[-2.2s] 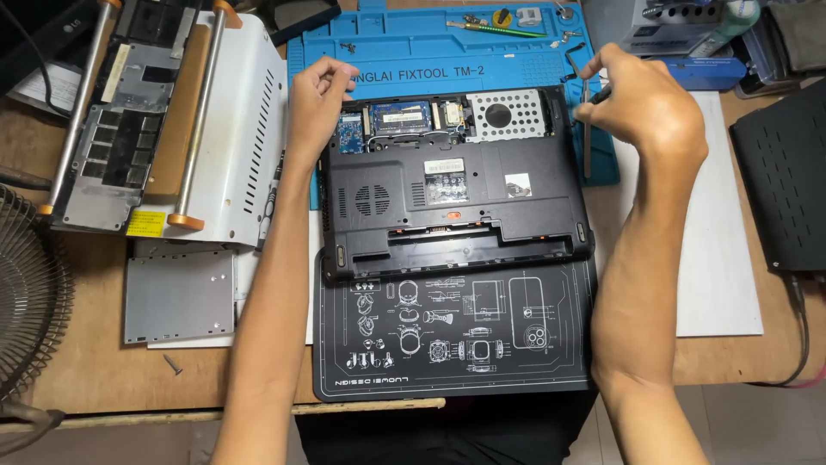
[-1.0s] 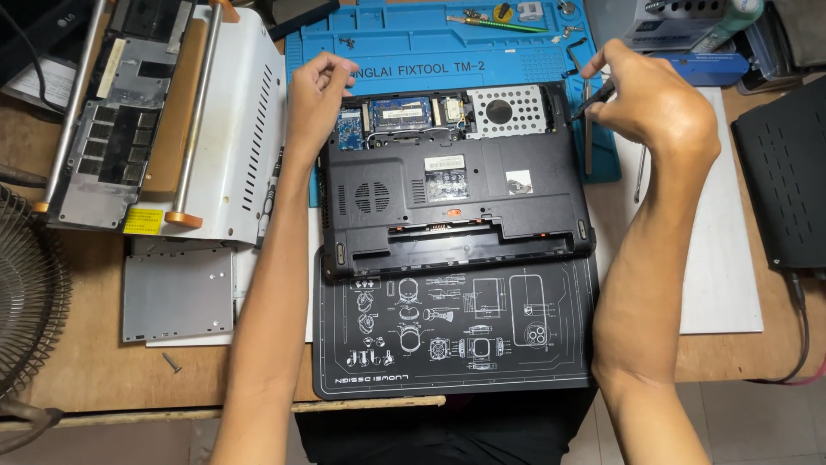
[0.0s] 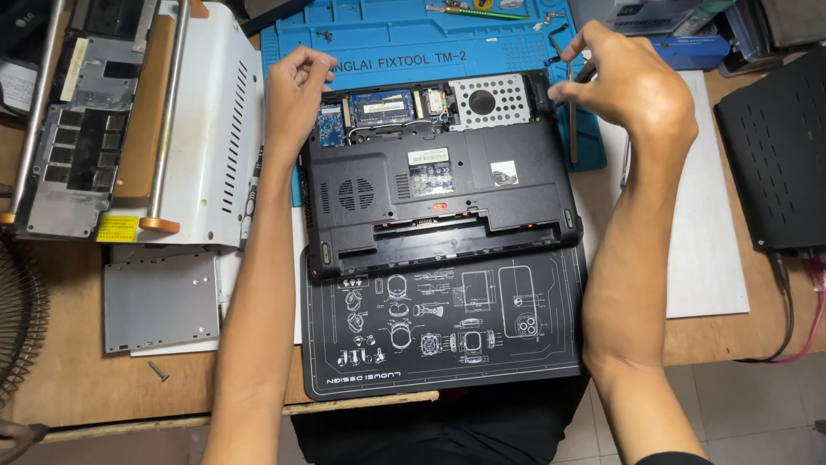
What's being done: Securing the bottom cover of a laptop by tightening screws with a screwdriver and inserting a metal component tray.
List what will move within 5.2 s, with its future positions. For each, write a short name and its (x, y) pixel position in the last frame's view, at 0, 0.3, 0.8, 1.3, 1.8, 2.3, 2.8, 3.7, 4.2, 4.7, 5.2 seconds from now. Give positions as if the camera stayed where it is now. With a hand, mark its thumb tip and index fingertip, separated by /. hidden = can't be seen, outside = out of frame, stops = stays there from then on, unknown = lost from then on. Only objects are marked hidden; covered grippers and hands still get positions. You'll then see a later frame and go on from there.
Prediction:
black precision screwdriver: (581, 78) (584, 81) (581, 77) (585, 66) (524, 62) (377, 57) (319, 56) (315, 62) (325, 62) (325, 59) (331, 56)
right hand: (556, 92)/(574, 65) (561, 74)/(580, 75) (570, 99)/(569, 68) (587, 85)/(568, 60) (515, 77)/(503, 45) (387, 69)/(377, 13) (322, 66)/(318, 32) (312, 45)/(320, 41) (316, 45)/(332, 39) (323, 39)/(332, 31) (324, 45)/(337, 32)

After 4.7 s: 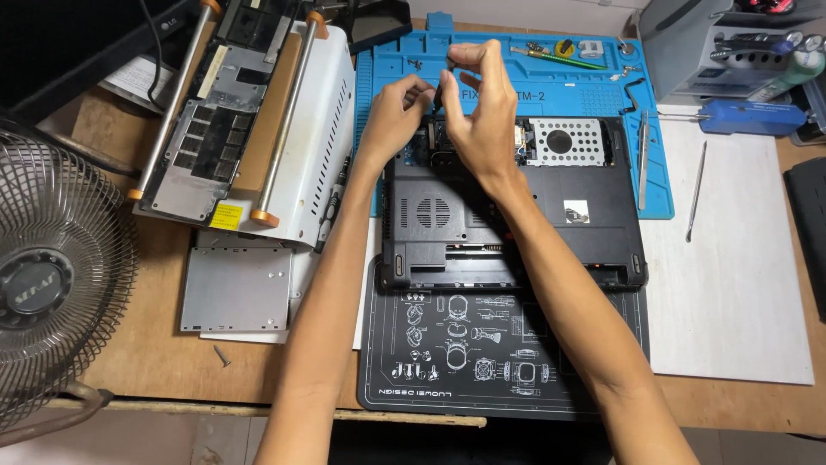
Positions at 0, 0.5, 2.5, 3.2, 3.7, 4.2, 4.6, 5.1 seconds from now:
black precision screwdriver: (441, 88) (445, 86) (458, 92) (450, 94) (444, 97) (442, 98) (440, 93) (435, 94)
right hand: (445, 71)/(454, 64) (442, 75)/(456, 65) (453, 81)/(469, 77) (446, 81)/(462, 76) (446, 80)/(460, 76) (440, 83)/(453, 76) (433, 88)/(442, 74) (426, 90)/(441, 87)

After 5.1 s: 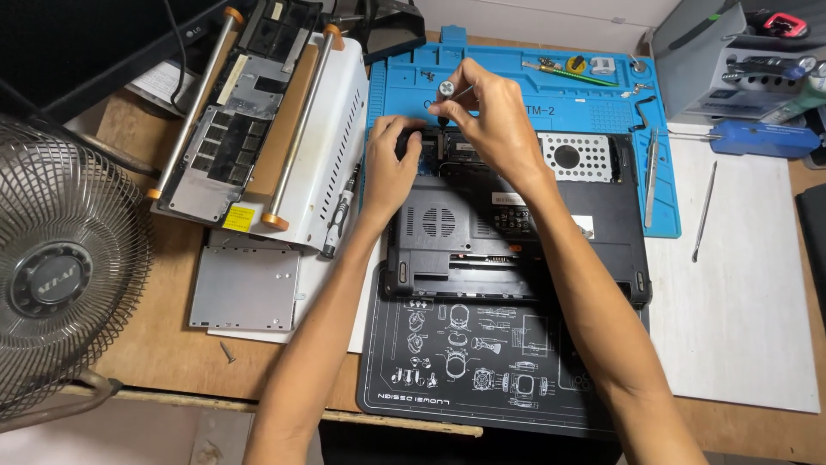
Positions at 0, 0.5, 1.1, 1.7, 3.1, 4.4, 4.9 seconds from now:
black precision screwdriver: (444, 108) (454, 115) (495, 99) (553, 85) (560, 107) stops
right hand: (436, 104)/(449, 102) (450, 109)/(463, 105) (474, 109)/(498, 96) (536, 92)/(559, 83) (543, 111)/(562, 102) (549, 105)/(571, 100) (547, 107)/(568, 101)

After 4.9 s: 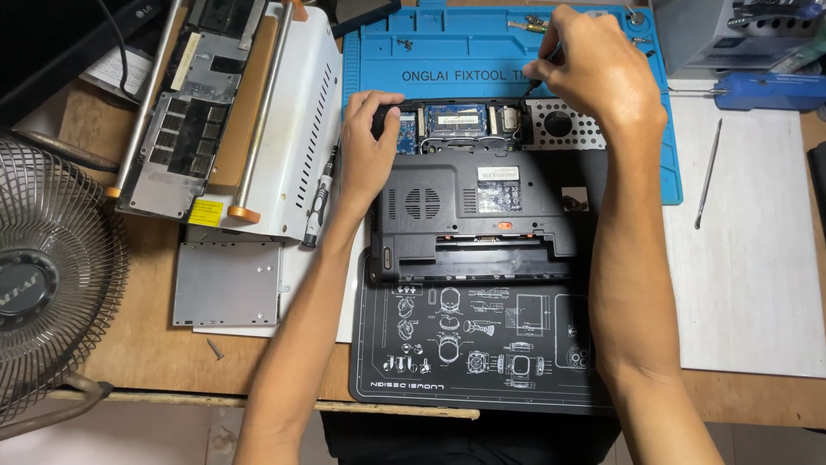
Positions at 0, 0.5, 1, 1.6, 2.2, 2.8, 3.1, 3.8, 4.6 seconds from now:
right hand: (530, 70)/(554, 62) (529, 72)/(551, 64) (528, 72)/(552, 64) (523, 79)/(543, 66) (533, 89)/(533, 64) (525, 84)/(540, 68) (531, 69)/(540, 62) (539, 61)/(549, 57) (524, 57)/(547, 58)

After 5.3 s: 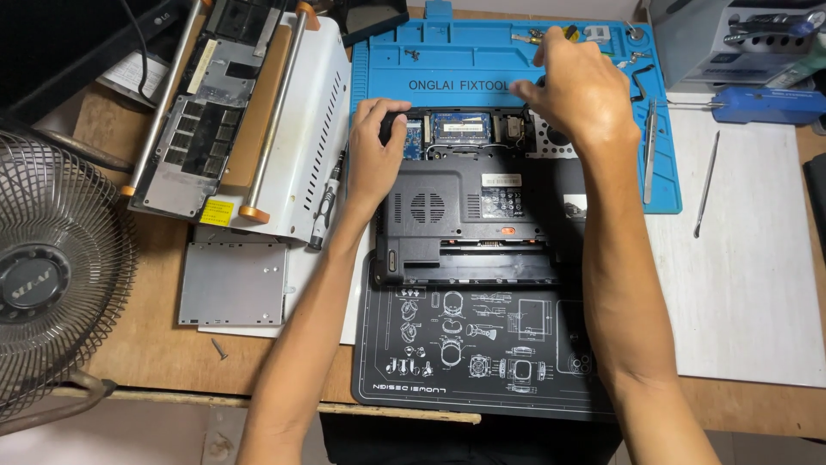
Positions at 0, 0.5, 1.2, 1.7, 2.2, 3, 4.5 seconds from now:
right hand: (526, 83)/(549, 69) (529, 68)/(553, 66) (518, 74)/(548, 61) (529, 68)/(551, 67) (548, 66)/(548, 66) (510, 69)/(536, 43) (529, 86)/(539, 60)

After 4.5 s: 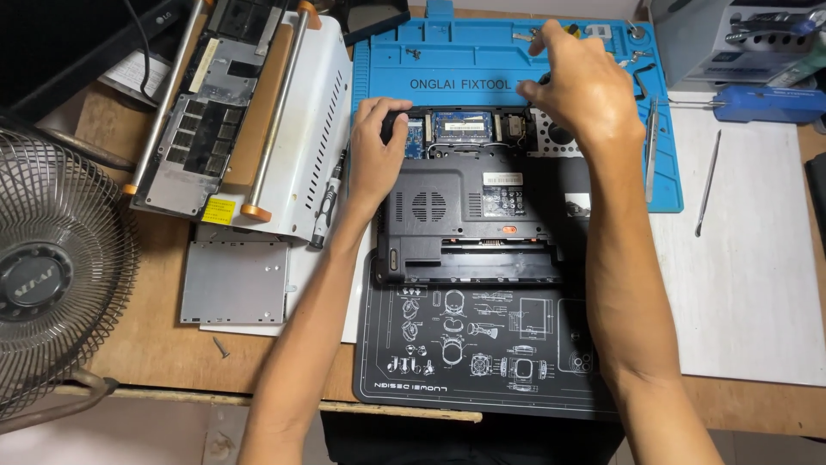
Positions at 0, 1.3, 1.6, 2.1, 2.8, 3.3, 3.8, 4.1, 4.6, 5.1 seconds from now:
black precision screwdriver: (543, 80) (548, 81) (549, 81) (517, 67) (462, 92) (454, 83) (436, 80) (430, 78) (408, 95) (391, 109)
left hand: (400, 117)/(412, 107) (400, 118)/(412, 109) (400, 117)/(412, 108) (416, 118)/(419, 104) (428, 124)/(430, 114) (426, 125)/(427, 122) (424, 120)/(421, 123) (427, 120)/(422, 116) (337, 92)/(401, 105) (349, 91)/(401, 109)
right hand: (530, 86)/(539, 59) (539, 92)/(539, 64) (540, 87)/(540, 66) (507, 59)/(510, 48) (445, 89)/(446, 70) (435, 98)/(437, 52) (436, 70)/(429, 49) (426, 68)/(429, 39) (398, 92)/(404, 63) (383, 112)/(388, 89)

